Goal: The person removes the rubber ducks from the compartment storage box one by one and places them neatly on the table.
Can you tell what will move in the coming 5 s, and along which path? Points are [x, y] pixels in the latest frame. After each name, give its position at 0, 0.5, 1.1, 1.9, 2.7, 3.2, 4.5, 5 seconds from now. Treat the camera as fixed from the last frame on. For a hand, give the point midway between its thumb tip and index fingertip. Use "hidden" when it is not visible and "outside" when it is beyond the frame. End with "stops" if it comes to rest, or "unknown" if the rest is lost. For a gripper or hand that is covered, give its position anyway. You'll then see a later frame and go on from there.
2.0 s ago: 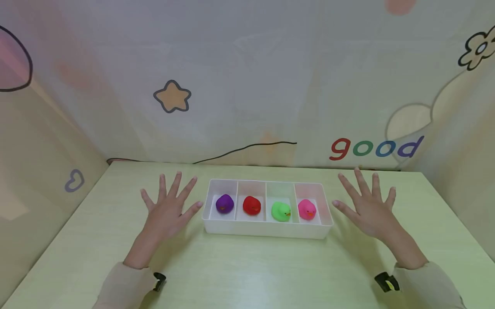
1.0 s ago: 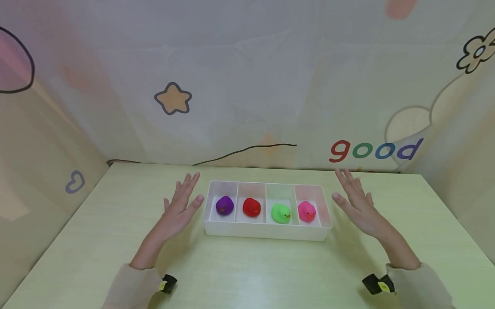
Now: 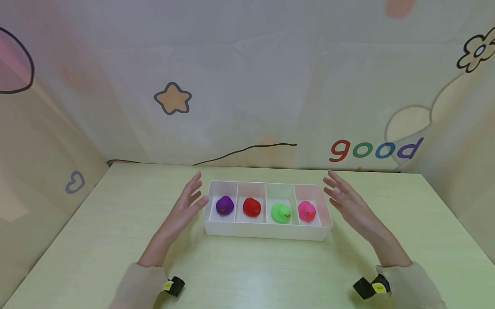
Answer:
pink rubber duck: [307, 211] [307, 211] [307, 211] [304, 212] [305, 200] [318, 186] [337, 194] [335, 201]
left hand: [209, 183] [216, 188] [220, 195] stops
right hand: [326, 177] [316, 189] [306, 199] [302, 211] [305, 198] [320, 184] [337, 190] [334, 194]

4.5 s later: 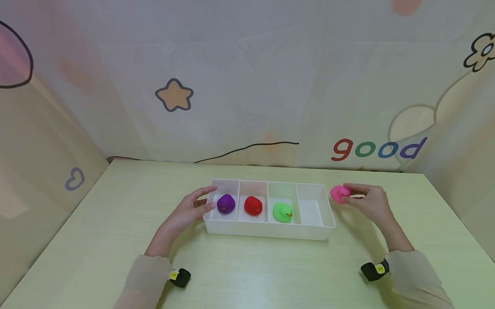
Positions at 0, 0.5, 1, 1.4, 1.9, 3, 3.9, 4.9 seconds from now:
right hand: [339, 189] [336, 193] [335, 196] [334, 197] [337, 193] [308, 194] [282, 200] [280, 208]

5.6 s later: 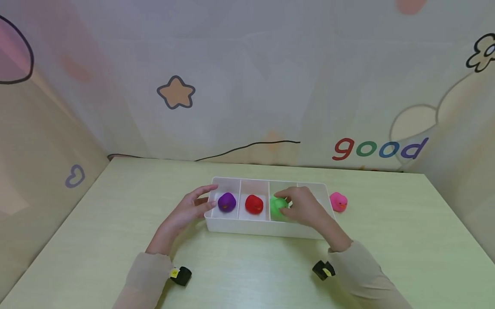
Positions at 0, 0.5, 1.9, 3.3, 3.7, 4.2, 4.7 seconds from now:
green rubber duck: [278, 206] [281, 201] [342, 192] [362, 202] stops
right hand: [277, 202] [283, 195] [341, 186] [358, 194] stops

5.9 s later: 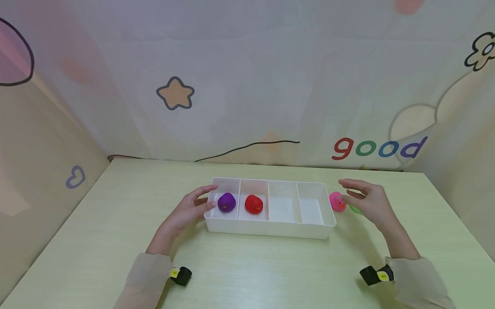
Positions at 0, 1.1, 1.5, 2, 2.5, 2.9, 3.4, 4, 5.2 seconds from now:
red rubber duck: [254, 204] [254, 204] [254, 204] [254, 204] [254, 204] [249, 207] [246, 208] [250, 200] [294, 193]
right hand: [336, 185] [286, 190] [267, 193] [253, 194] [253, 202] [255, 205] [250, 205] [252, 197] [296, 187]

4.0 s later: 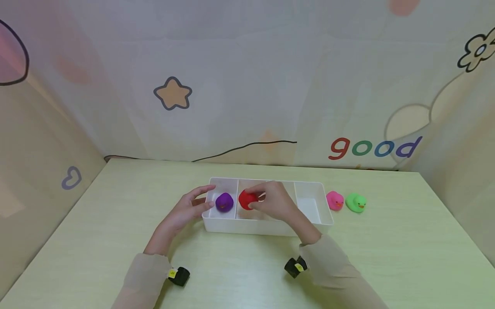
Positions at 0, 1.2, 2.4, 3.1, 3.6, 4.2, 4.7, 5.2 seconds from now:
red rubber duck: [247, 200] [292, 192] [359, 191] [378, 194] [380, 200] [379, 204] stops
right hand: [250, 196] [293, 187] [358, 186] [375, 186] [375, 191] stops

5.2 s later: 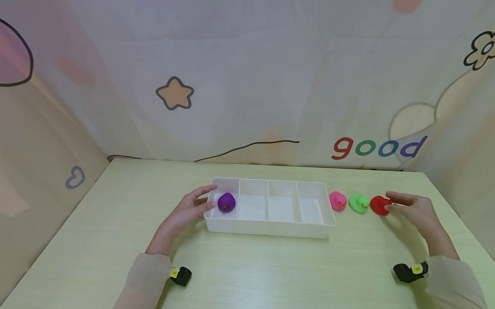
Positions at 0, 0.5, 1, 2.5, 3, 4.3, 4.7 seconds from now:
right hand: [378, 194] [375, 189] [353, 184] [261, 187] [236, 190] [224, 200] [225, 200]

